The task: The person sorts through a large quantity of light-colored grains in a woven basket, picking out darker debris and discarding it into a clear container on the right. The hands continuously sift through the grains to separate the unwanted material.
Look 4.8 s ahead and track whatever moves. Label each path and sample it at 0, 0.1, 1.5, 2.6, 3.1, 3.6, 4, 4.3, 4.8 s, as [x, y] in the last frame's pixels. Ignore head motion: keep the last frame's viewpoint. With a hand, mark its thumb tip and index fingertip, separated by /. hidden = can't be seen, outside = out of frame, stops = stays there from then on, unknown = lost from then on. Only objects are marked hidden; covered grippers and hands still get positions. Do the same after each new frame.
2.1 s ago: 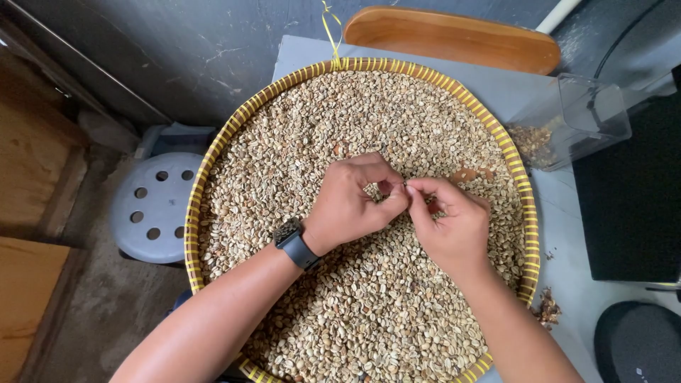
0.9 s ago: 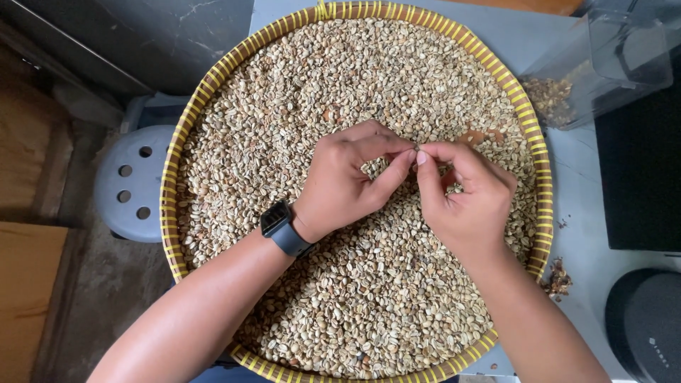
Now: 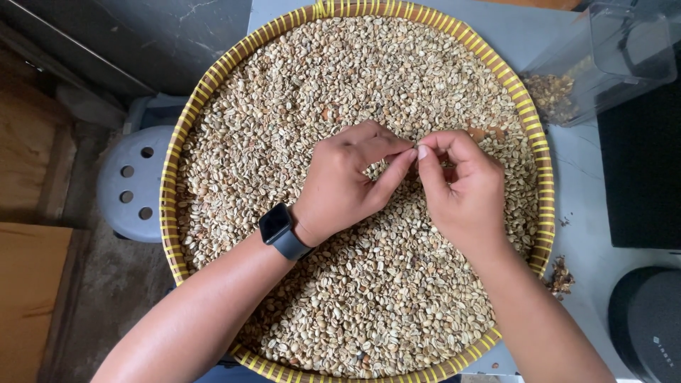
left hand: [410, 154]/[414, 150] [408, 152]/[415, 149] [336, 141]/[332, 138] [336, 139]/[333, 137] [327, 127]/[325, 145] [336, 139]/[332, 137] stops
right hand: [432, 151]/[421, 151] [431, 149]/[420, 151] [390, 181]/[377, 181] [369, 219]/[363, 220] [670, 35]/[657, 34] [452, 164]/[445, 158] [443, 158]/[440, 160] [441, 163]/[440, 169] [638, 44]/[635, 44]

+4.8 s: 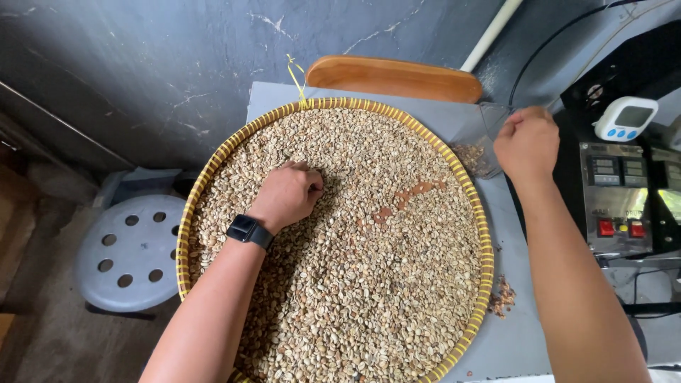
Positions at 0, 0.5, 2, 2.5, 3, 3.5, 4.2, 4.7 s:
right hand: [514, 126]/[512, 126] [440, 185]/[436, 187] [432, 180]/[428, 173] [437, 187]/[429, 190] [428, 190]/[427, 193] [482, 133]/[484, 128] [507, 132]/[507, 124] [442, 174]/[439, 169]

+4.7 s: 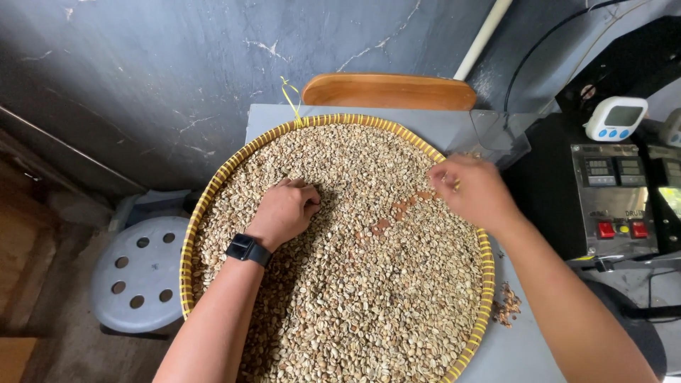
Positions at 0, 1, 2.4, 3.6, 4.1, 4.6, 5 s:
right hand: [434, 181]/[431, 177] [385, 236]/[389, 240] [383, 230]/[386, 234] [428, 229]/[419, 227] [409, 242]/[404, 246] [507, 272]/[501, 267] [529, 317]/[522, 313]

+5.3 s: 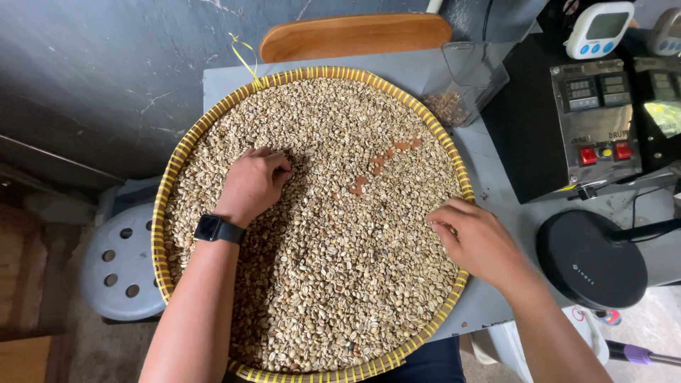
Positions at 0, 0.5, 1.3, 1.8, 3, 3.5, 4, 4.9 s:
right hand: [438, 226]/[431, 225] [412, 218]/[410, 215] [409, 217]/[405, 222] [414, 218]/[413, 228] [489, 61]/[479, 60] [447, 189]/[433, 193] [440, 230]/[437, 229] [436, 231]/[438, 232]

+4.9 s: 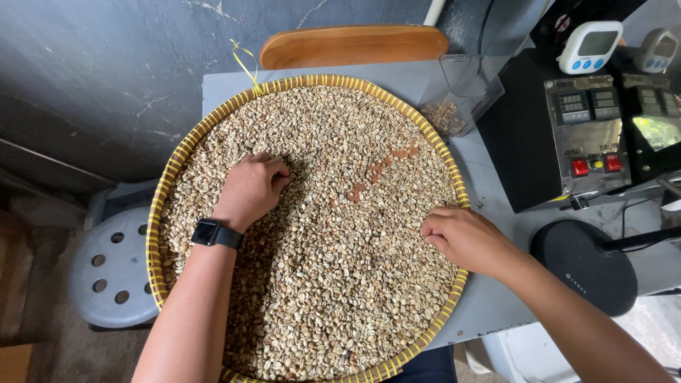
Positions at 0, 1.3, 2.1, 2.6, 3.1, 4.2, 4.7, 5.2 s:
left hand: [285, 182]/[283, 179] [288, 181]/[284, 178] [285, 174]/[284, 178] [286, 182]/[284, 181] [283, 179]/[282, 177] [284, 166]/[257, 132] [369, 224]/[353, 165] [404, 251]/[410, 209]
right hand: [432, 239]/[435, 239] [450, 202]/[443, 203] [466, 72]/[458, 65] [360, 147]/[355, 143] [340, 153]/[333, 152] [476, 98]/[473, 78] [387, 166]/[377, 158] [393, 164]/[383, 159]

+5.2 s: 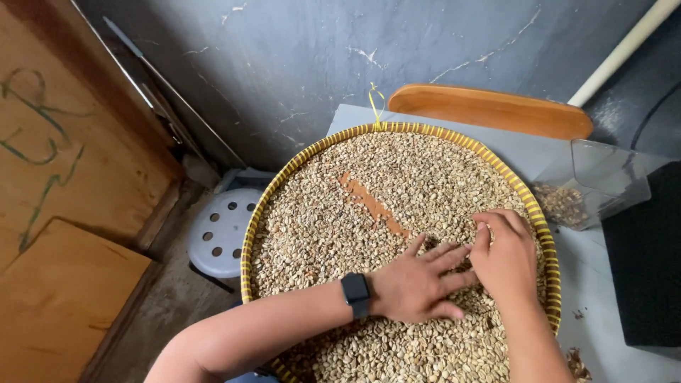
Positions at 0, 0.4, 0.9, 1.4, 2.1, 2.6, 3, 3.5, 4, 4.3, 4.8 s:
left hand: [463, 317]/[486, 279] [339, 215]/[339, 211] [334, 219]/[335, 213] [328, 208]/[328, 222] [338, 205]/[337, 219] [341, 201]/[335, 216] [339, 216]/[332, 215] [339, 213]/[333, 213] [313, 163]/[318, 183] [342, 207]/[336, 205] [344, 216]/[337, 214]
right hand: [483, 228]/[474, 220] [475, 229]/[474, 222] [468, 233]/[469, 224] [467, 232]/[466, 226] [465, 236]/[462, 229] [467, 238]/[464, 231] [463, 241]/[461, 233] [460, 241]/[457, 233] stops

